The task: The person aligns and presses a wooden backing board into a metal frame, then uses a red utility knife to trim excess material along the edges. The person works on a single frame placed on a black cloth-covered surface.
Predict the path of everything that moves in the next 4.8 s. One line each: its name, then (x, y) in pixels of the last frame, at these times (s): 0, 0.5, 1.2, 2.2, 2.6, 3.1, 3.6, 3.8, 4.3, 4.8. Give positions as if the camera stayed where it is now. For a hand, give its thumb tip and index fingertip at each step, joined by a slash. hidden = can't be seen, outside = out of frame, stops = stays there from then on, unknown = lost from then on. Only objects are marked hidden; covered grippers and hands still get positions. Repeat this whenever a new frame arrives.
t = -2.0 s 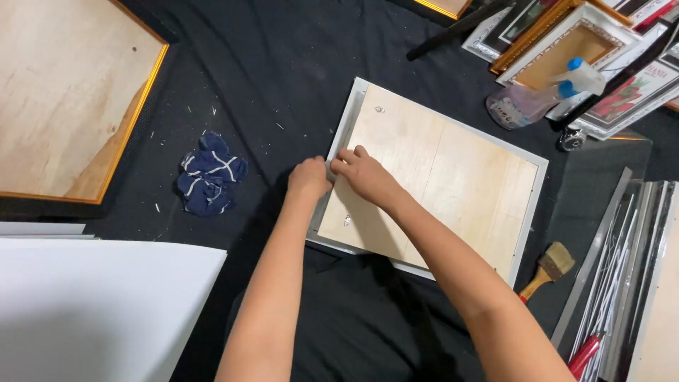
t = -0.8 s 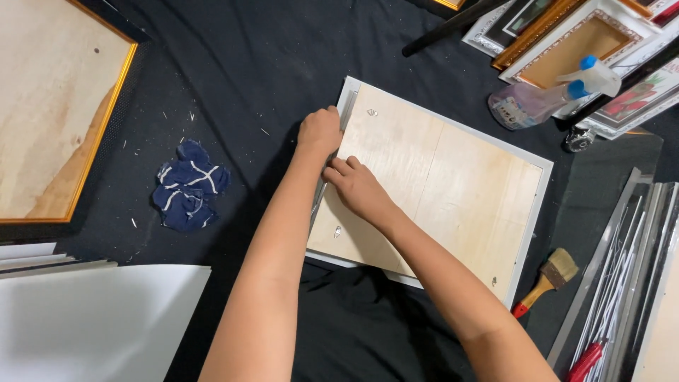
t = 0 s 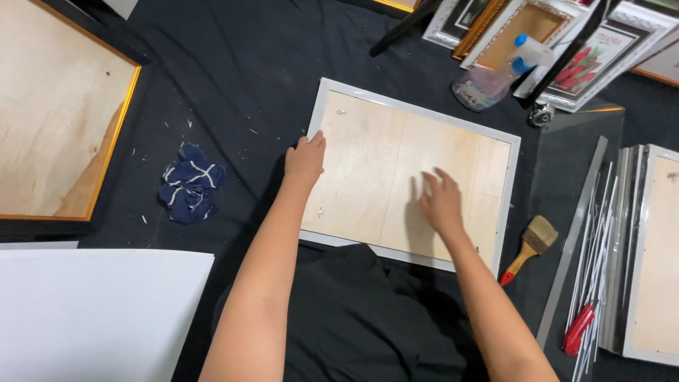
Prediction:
left hand: (319, 169)/(323, 141) (342, 211)/(358, 164) (293, 207)/(295, 200) (292, 194)/(295, 188) (302, 193)/(293, 187) (305, 189)/(297, 181) (295, 182)/(298, 167) (316, 192)/(307, 165) (330, 188)/(327, 154) (357, 176)/(371, 129)
right hand: (425, 194)/(425, 174) (462, 206)/(479, 191) (460, 204)/(478, 189) (298, 226)/(299, 214) (302, 231)/(299, 221) (303, 227)/(305, 220) (308, 226)/(306, 217) (337, 215)/(332, 201) (455, 208)/(473, 193) (455, 207)/(472, 194)

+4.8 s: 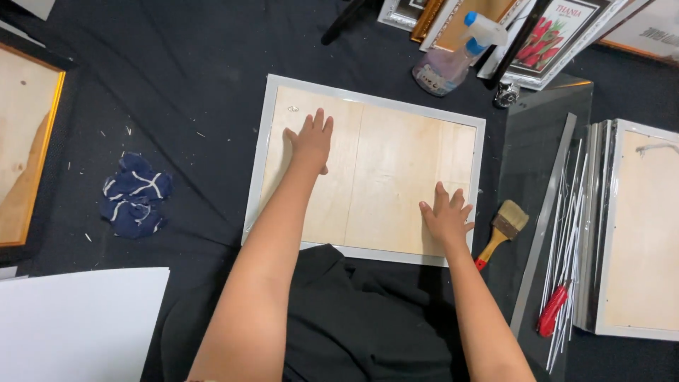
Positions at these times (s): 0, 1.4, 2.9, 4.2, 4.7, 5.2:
left hand: (318, 173)/(331, 122) (286, 100)/(294, 89) (276, 153)/(252, 136) (259, 209)/(257, 196) (254, 212)/(248, 200) (261, 197)/(260, 194)
right hand: (422, 200)/(441, 185) (424, 198)/(439, 182) (423, 198)/(439, 184) (397, 207)/(401, 198) (288, 213)/(289, 211) (276, 220)/(283, 219)

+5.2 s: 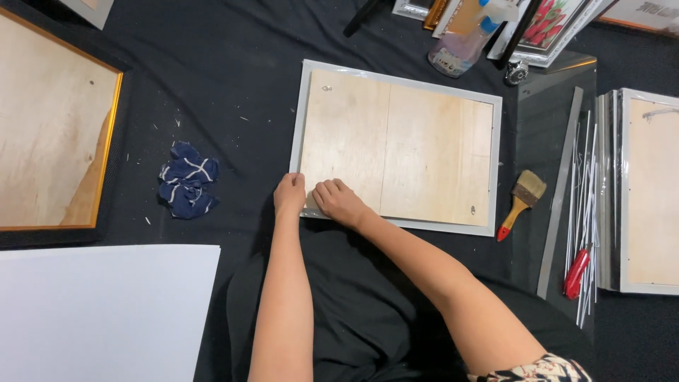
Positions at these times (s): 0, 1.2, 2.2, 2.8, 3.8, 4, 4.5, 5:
left hand: (300, 176)/(297, 176) (305, 175)/(298, 159) (294, 195)/(277, 168) (307, 199)/(290, 172) (322, 199)/(295, 174) stops
right hand: (316, 196)/(322, 195) (433, 208)/(448, 183) (440, 219)/(467, 191) (459, 222)/(475, 201) (460, 221)/(481, 203) (474, 218)/(488, 204) (465, 220)/(484, 205) (449, 214)/(457, 200)

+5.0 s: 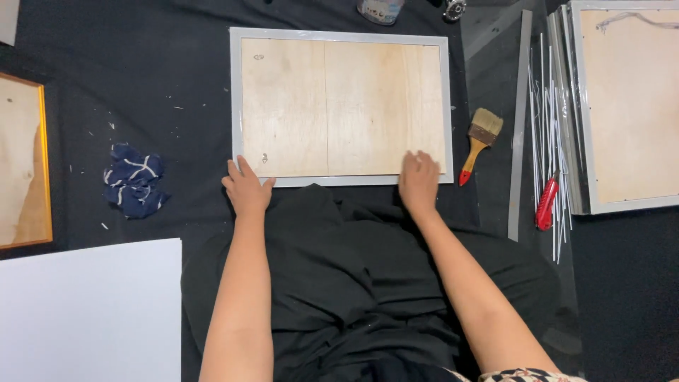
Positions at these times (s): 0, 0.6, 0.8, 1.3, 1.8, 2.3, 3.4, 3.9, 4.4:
left hand: (273, 180)/(238, 159) (273, 181)/(235, 156) (273, 183)/(235, 155) (273, 183)/(236, 156) (272, 177)/(235, 156) (274, 180)/(238, 157) (282, 175)/(232, 173) (284, 170)/(232, 174) (284, 180)/(232, 174)
right hand: (404, 170)/(409, 153) (309, 172)/(302, 158) (306, 173)/(290, 166) (311, 177)/(289, 166) (289, 171)/(280, 155) (296, 174)/(278, 167) (291, 169)/(283, 160) (295, 170)/(281, 164) (294, 171)/(282, 166)

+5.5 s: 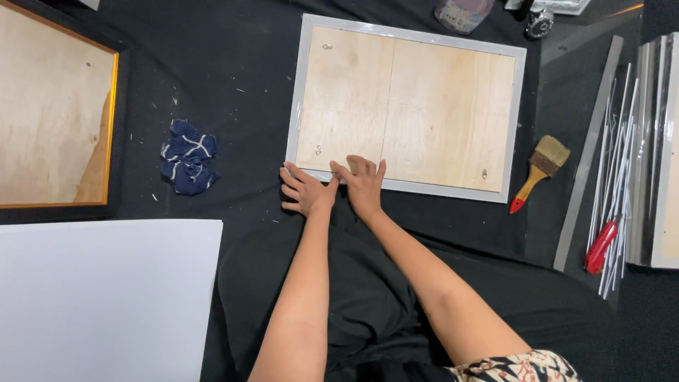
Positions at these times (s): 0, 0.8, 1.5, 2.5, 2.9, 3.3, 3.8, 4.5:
left hand: (336, 175)/(286, 164) (307, 174)/(292, 147) (311, 170)/(292, 145) (315, 168)/(295, 143) (314, 168)/(293, 142) (314, 167)/(293, 140) (315, 167)/(294, 141) (312, 168)/(298, 149)
right hand: (350, 171)/(337, 164) (364, 178)/(364, 166) (356, 184)/(354, 168) (333, 186)/(332, 175) (333, 186)/(336, 176) (331, 184)/(335, 179) (330, 184)/(333, 181) (393, 185)/(384, 174)

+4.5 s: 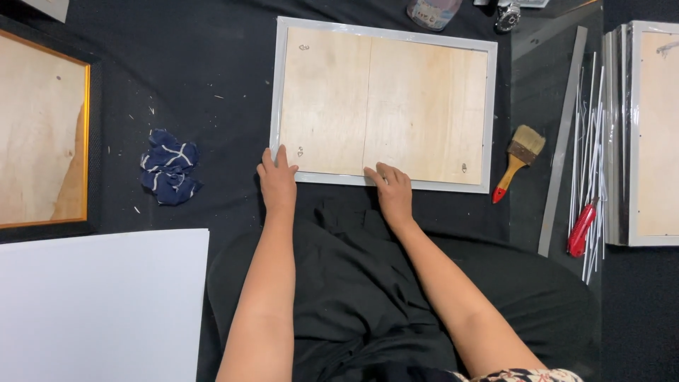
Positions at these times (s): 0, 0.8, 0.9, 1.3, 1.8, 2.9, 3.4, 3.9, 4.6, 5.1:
left hand: (295, 167)/(280, 150) (299, 170)/(276, 150) (300, 171)/(277, 150) (298, 173)/(275, 154) (297, 180)/(273, 162) (295, 171)/(272, 147) (298, 173)/(276, 148) (301, 173)/(290, 150) (307, 178)/(275, 147) (305, 177)/(277, 147)
right hand: (378, 180)/(367, 170) (481, 163)/(494, 159) (478, 165)/(490, 160) (474, 172)/(483, 162) (481, 173)/(486, 163) (478, 173)/(481, 160) (475, 172)/(482, 160) (475, 172)/(483, 160) (366, 172)/(368, 151) (357, 178)/(356, 157)

